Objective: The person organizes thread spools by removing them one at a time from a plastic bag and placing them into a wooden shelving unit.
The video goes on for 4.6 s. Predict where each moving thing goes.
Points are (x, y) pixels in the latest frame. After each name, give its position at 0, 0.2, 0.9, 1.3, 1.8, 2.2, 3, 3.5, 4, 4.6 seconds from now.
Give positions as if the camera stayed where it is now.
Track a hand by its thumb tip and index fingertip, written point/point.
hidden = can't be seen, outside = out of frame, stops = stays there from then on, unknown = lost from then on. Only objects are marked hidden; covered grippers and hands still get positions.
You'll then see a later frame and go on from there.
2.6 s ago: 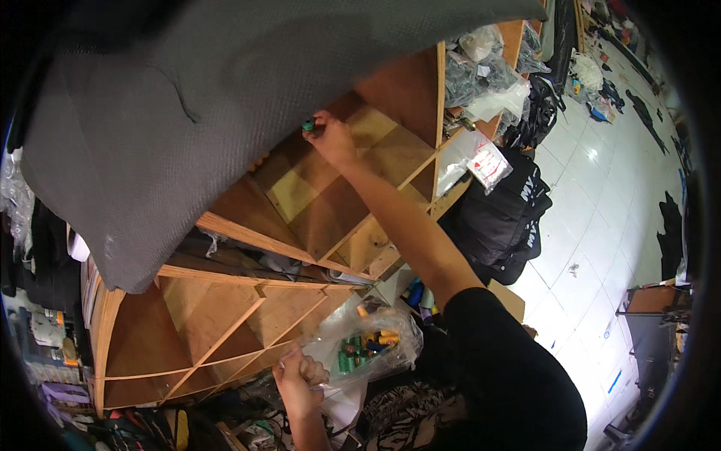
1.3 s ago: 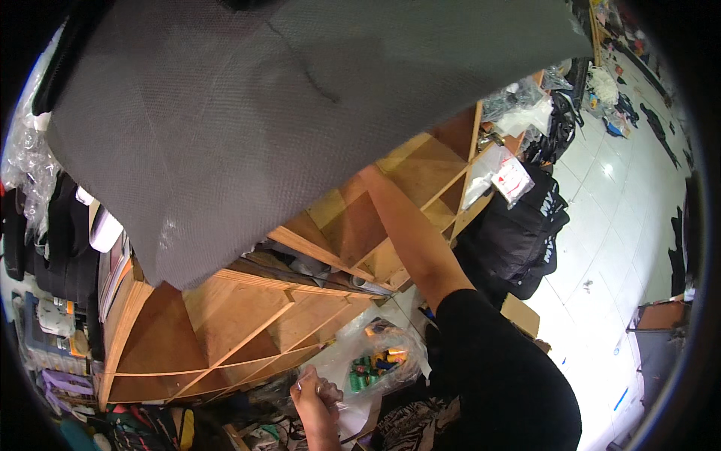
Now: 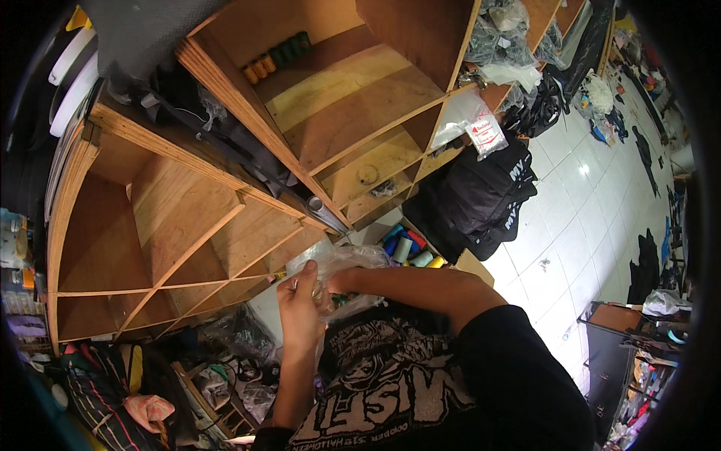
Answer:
clear plastic bag of thread spools: (347, 282) (349, 280) (347, 271) (346, 278) (340, 290) (332, 279) (355, 276) (365, 269) (376, 269) (356, 245)
green thread spool: hidden hidden (354, 56) (330, 44) hidden hidden (314, 35) stops
left hand: (311, 265)/(315, 277) (305, 264)/(308, 267) (286, 260)/(289, 266) (290, 276)/(290, 287) (283, 278)/(290, 298) (278, 274)/(285, 290) (294, 261)/(298, 267) (315, 243)/(322, 251) (330, 233)/(330, 260) (280, 211)/(287, 213)
right hand: (324, 289)/(324, 287) (333, 297)/(333, 293) (360, 55)/(360, 56) (320, 44)/(331, 40) (315, 45)/(314, 36) (324, 42)/(322, 37) (372, 108)/(358, 109) (341, 287)/(333, 282) (352, 288)/(346, 285) (390, 115)/(382, 105)

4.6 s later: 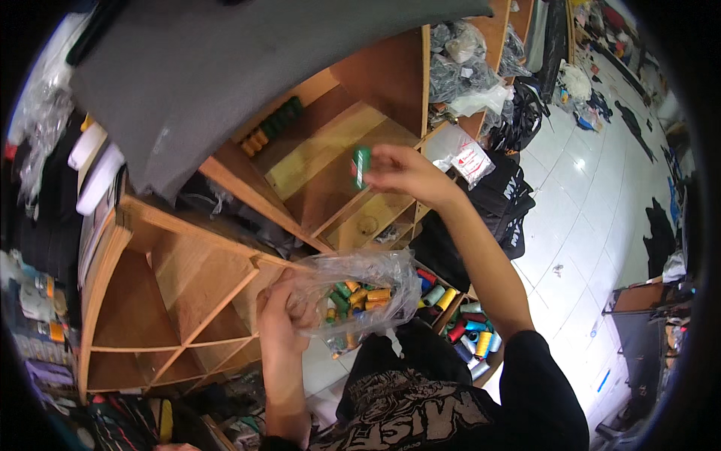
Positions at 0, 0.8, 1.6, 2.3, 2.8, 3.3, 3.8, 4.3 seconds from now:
clear plastic bag of thread spools: (355, 295) (354, 287) (327, 293) (368, 310) (367, 316) (366, 317) (355, 306) (365, 311)
green thread spool: (360, 167) hidden hidden (306, 100) stops
green thread spool: hidden hidden hidden hidden hidden (344, 324) (348, 152) (330, 100)
left hand: (288, 275)/(294, 276) (270, 283)/(274, 292) (262, 289)/(265, 300) (316, 290)/(315, 310) (342, 298)/(349, 317) (312, 300)/(314, 308) (298, 294)/(302, 295) (310, 307)/(312, 320)
right hand: (368, 180)/(362, 170) (318, 95)/(323, 89) (320, 107)/(321, 101) (352, 323)/(348, 318) (349, 328)/(347, 322) (354, 331)/(354, 318) (363, 148)/(363, 145) (327, 100)/(339, 91)

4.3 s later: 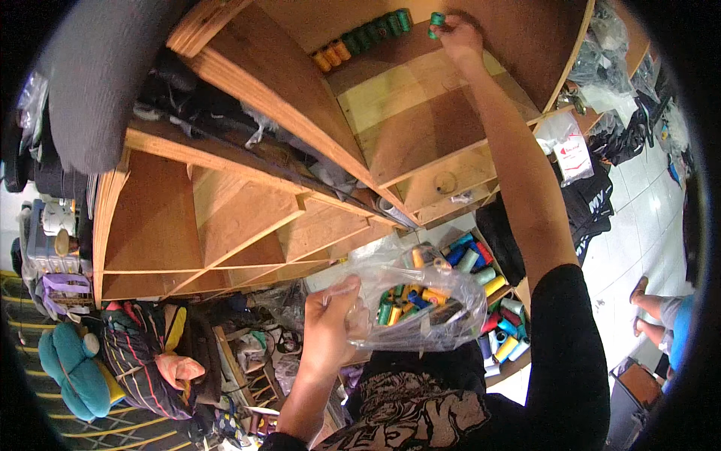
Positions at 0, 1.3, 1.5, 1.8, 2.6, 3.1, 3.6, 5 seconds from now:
clear plastic bag of thread spools: (415, 307) (400, 318) (400, 317) (399, 317) (411, 325) (405, 310) (425, 303) (404, 279)
green thread spool: (436, 25) (412, 15) stops
green thread spool: hidden hidden hidden hidden hidden hidden (402, 310) (427, 10)
left hand: (351, 280)/(349, 298) (338, 300)/(342, 313) (338, 303)/(341, 317) (338, 304)/(334, 323) (360, 287)/(358, 303) (378, 275)/(375, 287) (359, 259)/(354, 287) (331, 263)/(327, 292)
right hand: (430, 26)/(445, 20) (416, 29)/(425, 19) (416, 35)/(418, 25) (421, 33)/(424, 24) (390, 307)/(386, 299) (378, 300)/(378, 297) (424, 314)/(409, 292) (431, 14)/(430, 17)

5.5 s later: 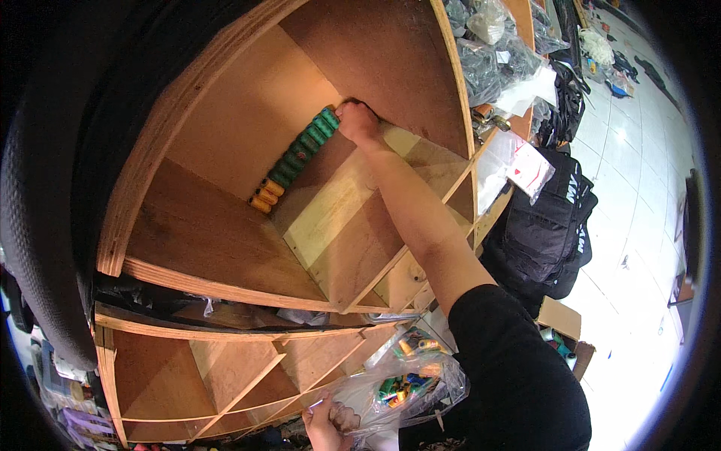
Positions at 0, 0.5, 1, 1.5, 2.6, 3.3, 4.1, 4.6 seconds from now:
clear plastic bag of thread spools: (403, 391) (392, 400) (385, 428) (396, 421) (405, 414) (424, 402) (404, 393) (403, 404)
green thread spool: hidden hidden hidden hidden (405, 272) (347, 110) (342, 109) hidden
left hand: (325, 393)/(327, 415) (320, 393)/(322, 409) (333, 407)/(340, 423) (371, 405)/(384, 412) (326, 404)/(333, 397) (328, 415)/(334, 423) (319, 415)/(333, 429) (317, 414)/(323, 435)
right hand: (344, 116)/(344, 118) (379, 193)/(372, 192) (399, 393)/(391, 383) unknown

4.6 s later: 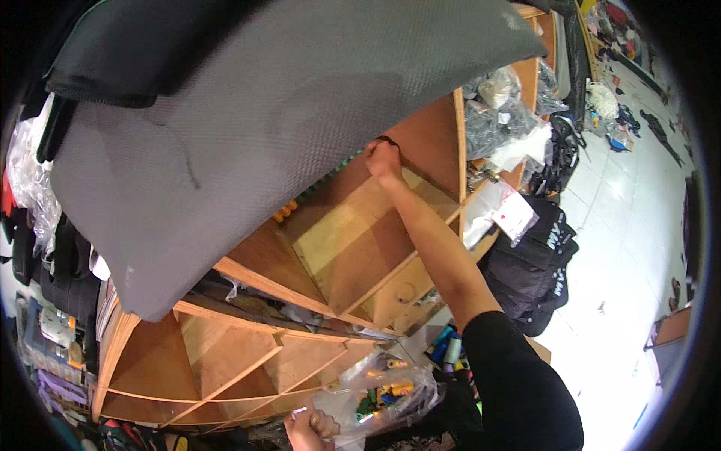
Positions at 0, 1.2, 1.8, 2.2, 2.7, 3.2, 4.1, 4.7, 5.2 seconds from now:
clear plastic bag of thread spools: (381, 400) (376, 424) (372, 410) (364, 415) (352, 422) (341, 434) (382, 420) (373, 423) (361, 426)
yellow thread spool: hidden hidden (347, 343) (285, 221) hidden hidden (268, 232) stops
left hand: (304, 403)/(308, 423) (349, 410)/(354, 420) (308, 400)/(311, 403) (292, 421)/(295, 433) (288, 438)/outside (275, 440)/outside (354, 415)/(355, 436) (312, 419)/(320, 417) (304, 434)/(306, 446)
right hand: (371, 154)/(370, 150) (390, 395)/(378, 386) (357, 353)/(336, 318) (285, 221)/(290, 215) (283, 215)/(286, 217) (290, 223)/(292, 218) (369, 412)/(365, 403) (386, 432)/(367, 419) (300, 213)/(305, 203)

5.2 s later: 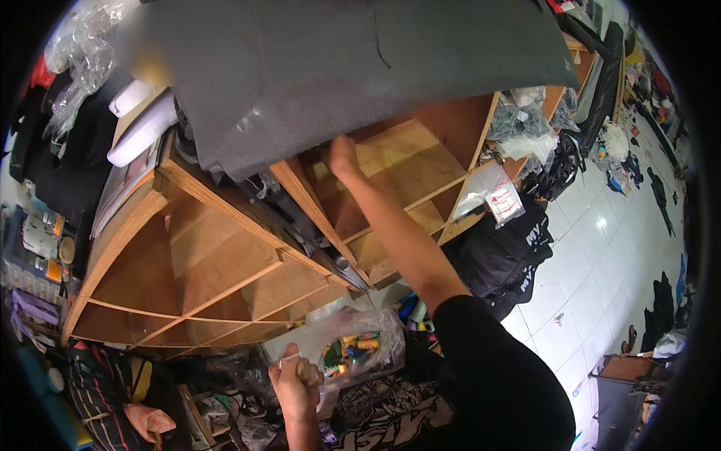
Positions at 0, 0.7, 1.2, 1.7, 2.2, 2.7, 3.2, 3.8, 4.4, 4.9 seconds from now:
clear plastic bag of thread spools: (351, 350) (341, 362) (334, 360) (357, 352) (370, 352) (357, 340) (344, 352) (331, 357) (337, 350) (335, 349)
green thread spool: hidden hidden hidden hidden (354, 347) (346, 285) (336, 132) hidden hidden hidden
left hand: (295, 352)/(296, 365) (288, 372)/(291, 381) (284, 365)/(285, 377) (313, 345)/(316, 357) (337, 341)/(336, 359) (305, 332)/(311, 336) (289, 357)/(294, 359) (282, 369)/(289, 374) (286, 358)/(292, 368) (283, 357)/(290, 366)
right hand: (322, 143)/(328, 135) (303, 135)/(309, 133) (331, 154)/(333, 150) (354, 347)/(347, 341) (359, 337)/(354, 330) (360, 290)/(353, 271) (325, 138)/(332, 124) (311, 139)/(315, 132) (316, 145)/(319, 138) (313, 152)/(316, 143)

